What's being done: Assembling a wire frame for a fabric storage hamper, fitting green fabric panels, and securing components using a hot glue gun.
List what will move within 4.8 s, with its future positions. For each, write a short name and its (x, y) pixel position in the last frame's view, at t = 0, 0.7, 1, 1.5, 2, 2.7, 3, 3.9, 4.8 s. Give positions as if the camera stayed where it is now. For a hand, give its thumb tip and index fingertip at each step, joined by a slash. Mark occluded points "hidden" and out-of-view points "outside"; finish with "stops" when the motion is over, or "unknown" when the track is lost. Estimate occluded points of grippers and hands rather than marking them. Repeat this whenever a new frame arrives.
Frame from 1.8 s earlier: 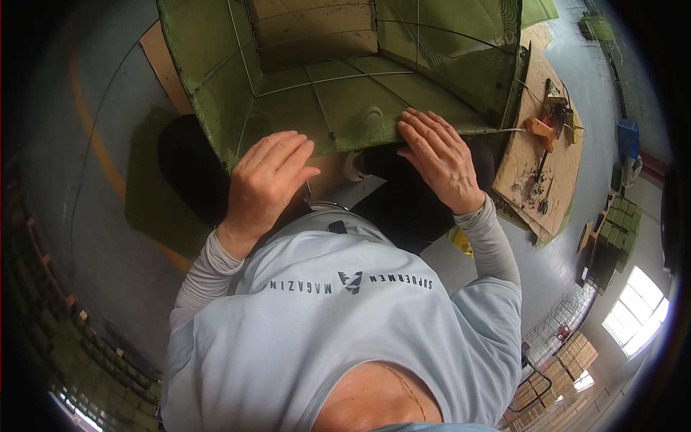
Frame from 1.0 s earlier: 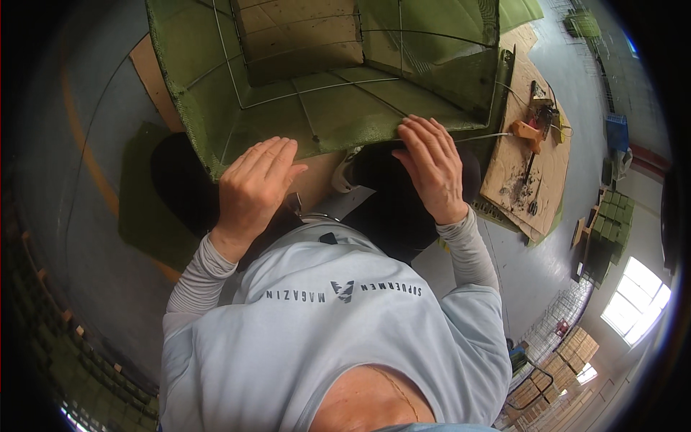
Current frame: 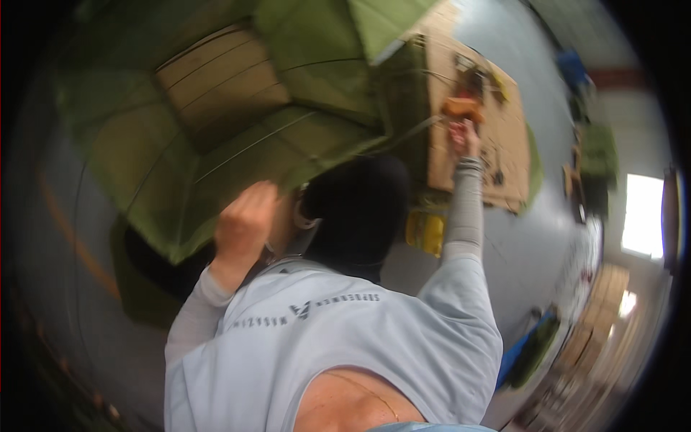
green fabric wire-frame hamper: (221, 113) (234, 122) (225, 139) (221, 149) (214, 162) (214, 168) (220, 166) (218, 125) (202, 40)
orange hot glue gun: (464, 103) (494, 120) (523, 120) (184, 150) (246, 109) (265, 107) (283, 99) (507, 166) (483, 129)
left hand: (269, 203)/(272, 188) (296, 190)/(283, 179) (271, 194)/(267, 163) (271, 196)/(271, 176) (275, 219)/(277, 203) (275, 224)/(278, 208) (282, 223)/(279, 207) (263, 185)/(253, 181) (226, 108)/(204, 117)
right hand: (465, 120)/(459, 122) (502, 122)/(498, 111) (529, 123)/(528, 106) (387, 168)/(369, 138) (336, 142)/(344, 147) (349, 126)/(345, 127) (373, 122)/(361, 116) (520, 170)/(512, 149) (488, 128)/(480, 119)

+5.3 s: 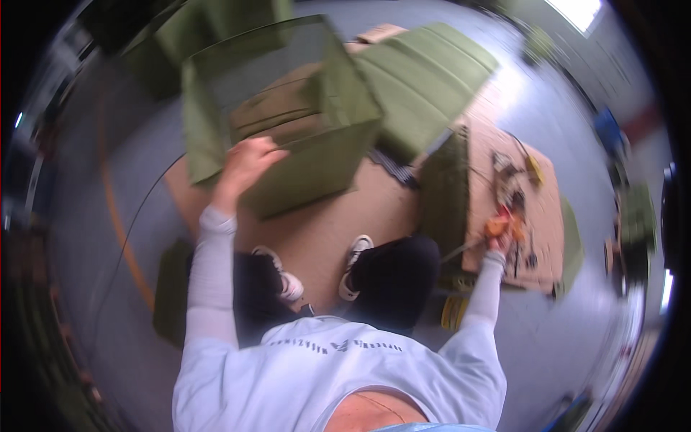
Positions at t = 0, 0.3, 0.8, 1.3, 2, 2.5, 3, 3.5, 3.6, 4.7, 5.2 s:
green fabric wire-frame hamper: (283, 113) (280, 122) (276, 112) (264, 125) (276, 136) (276, 150) (280, 148) (284, 150) (278, 147) (286, 142) (300, 155)
orange hot glue gun: (505, 221) (498, 204) (496, 201) stops
left hand: (284, 152)/(265, 158) (261, 136)/(243, 143) (267, 130)/(252, 137) (259, 131)/(249, 137) (271, 155)/(266, 147) (278, 177)/(282, 164) (279, 179)/(285, 168) (281, 176)/(278, 171) (268, 178)/(265, 172) (259, 176)/(249, 173) (257, 169)/(243, 168)
right hand: (511, 221)/(504, 211) (499, 199)/(497, 195) (503, 198)/(489, 199) (411, 126)/(415, 114) (324, 142)/(325, 135) (320, 160)/(314, 147) (322, 166)/(315, 151) (318, 167)/(300, 139) (314, 161)/(306, 130) (483, 243)/(475, 249) (471, 327)/(459, 331)

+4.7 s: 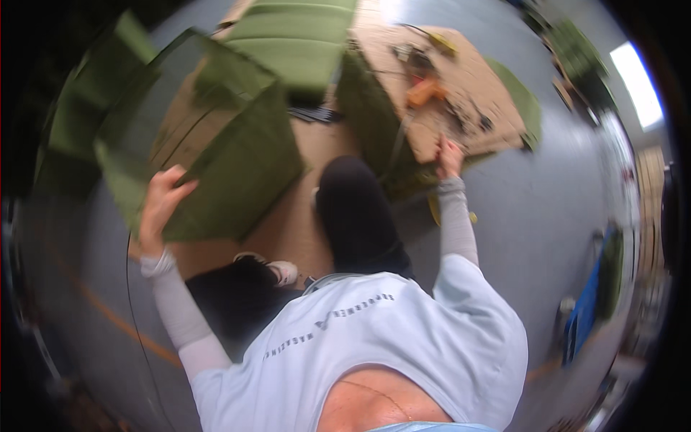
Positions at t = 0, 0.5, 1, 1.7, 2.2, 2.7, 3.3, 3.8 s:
green fabric wire-frame hamper: (200, 140) (220, 144) (203, 139) (193, 154) stops
yellow plastic jug: (437, 210) (452, 205) (451, 209) (368, 258) stops
left hand: (192, 185)/(184, 188) (189, 179)/(177, 186) (200, 178)/(190, 181) (208, 178)/(201, 170) (211, 177)/(204, 163) stops
right hand: (441, 133)/(437, 142) (473, 217)/(464, 226) (474, 221)/(467, 231) (223, 152)/(207, 133) (230, 161)/(221, 141) (232, 170)/(223, 146) (241, 141)/(230, 131) (233, 166)/(222, 144)

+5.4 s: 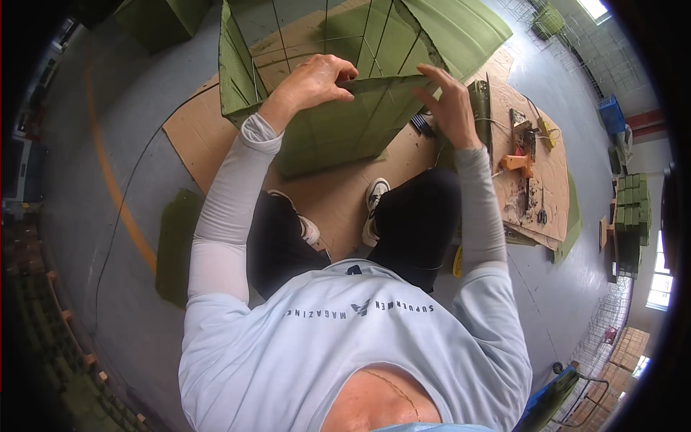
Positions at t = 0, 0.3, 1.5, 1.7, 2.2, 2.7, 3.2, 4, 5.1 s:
green fabric wire-frame hamper: (329, 76) (331, 77) (332, 78) (329, 77) (324, 77) (329, 77) (330, 81) (329, 80) (337, 61)
left hand: (349, 98)/(351, 74) (357, 97)/(357, 70) (274, 120)/(266, 108) (273, 109)/(267, 94) (239, 97)/(234, 86) (256, 107)/(253, 100) (265, 101)/(258, 102) (251, 91)/(253, 81) (309, 104)/(299, 105)
right hand: (416, 90)/(418, 65) (421, 108)/(431, 91) (365, 98)/(364, 78) (372, 101)/(369, 80) (323, 96)/(316, 73) (274, 110)/(275, 100) (339, 87)/(346, 76) (374, 105)/(381, 86) (361, 97)/(367, 88)

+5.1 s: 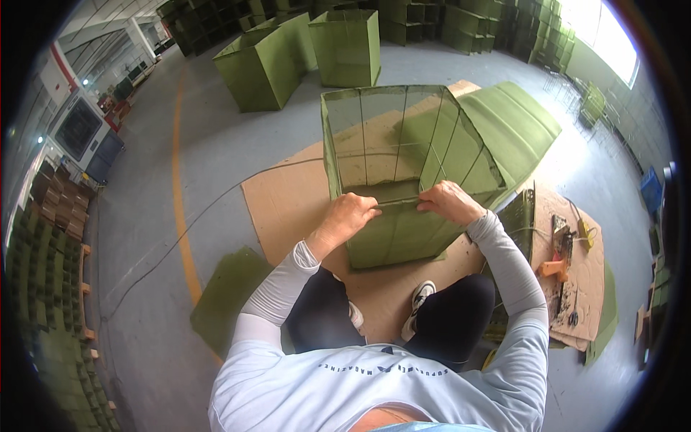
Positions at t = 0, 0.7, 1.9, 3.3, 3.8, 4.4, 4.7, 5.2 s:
green fabric wire-frame hamper: (405, 176) (400, 171) (404, 173) (410, 177) (414, 189) (407, 189) (410, 195) (403, 259)
orange hot glue gun: (557, 264) (557, 264) (557, 264) (557, 264) (551, 266) (573, 275) (585, 282) (488, 262)
left hand: (378, 210)/(370, 209) (382, 214)/(371, 213) (373, 213)/(362, 211) (360, 208)/(353, 205) (358, 192)/(357, 190) (366, 213)/(365, 206) (372, 245)/(373, 235) (373, 330)/(384, 317)
right hand: (420, 210)/(426, 202) (431, 213)/(433, 200) (374, 216)/(380, 207) (547, 310)/(542, 307) (555, 267)/(552, 273) (565, 279)/(567, 272) (575, 289)/(585, 277) (528, 306)/(516, 261)

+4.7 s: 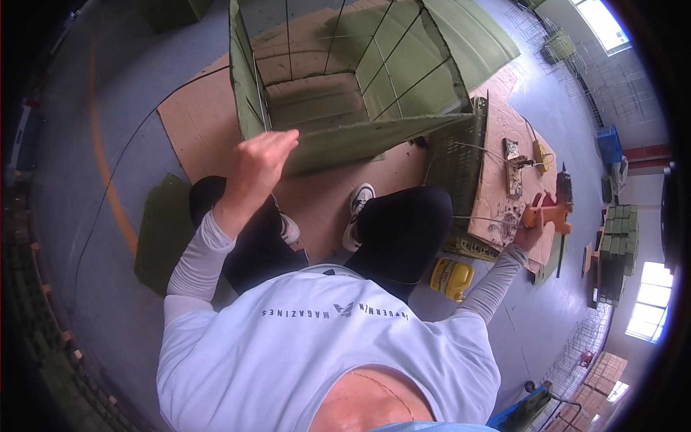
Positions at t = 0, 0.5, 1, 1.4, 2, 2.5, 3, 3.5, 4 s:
green fabric wire-frame hamper: (340, 81) (334, 160) (333, 185) (329, 191) (321, 197) (322, 200) (325, 200) (325, 198) (331, 198)
orange hot glue gun: (551, 211) (439, 172) (358, 188) (355, 201) (350, 201) (346, 202) (340, 203) (349, 199) (375, 200)
left hand: (292, 145)/(293, 133) (305, 251)/(316, 235) (309, 266)/(320, 252) (315, 256)/(324, 234) (309, 276)/(312, 267) (311, 279)/(313, 272) (313, 282)/(316, 276) (314, 282)/(316, 277) (310, 266)/(310, 258)
right hand: (535, 213)/(546, 203) (497, 231)/(479, 171) (440, 236)/(431, 206) (428, 240)/(418, 211) (423, 233)/(402, 215) (428, 235)/(407, 216) (429, 229)/(396, 208) (431, 225)/(401, 211) (463, 232)/(431, 204)

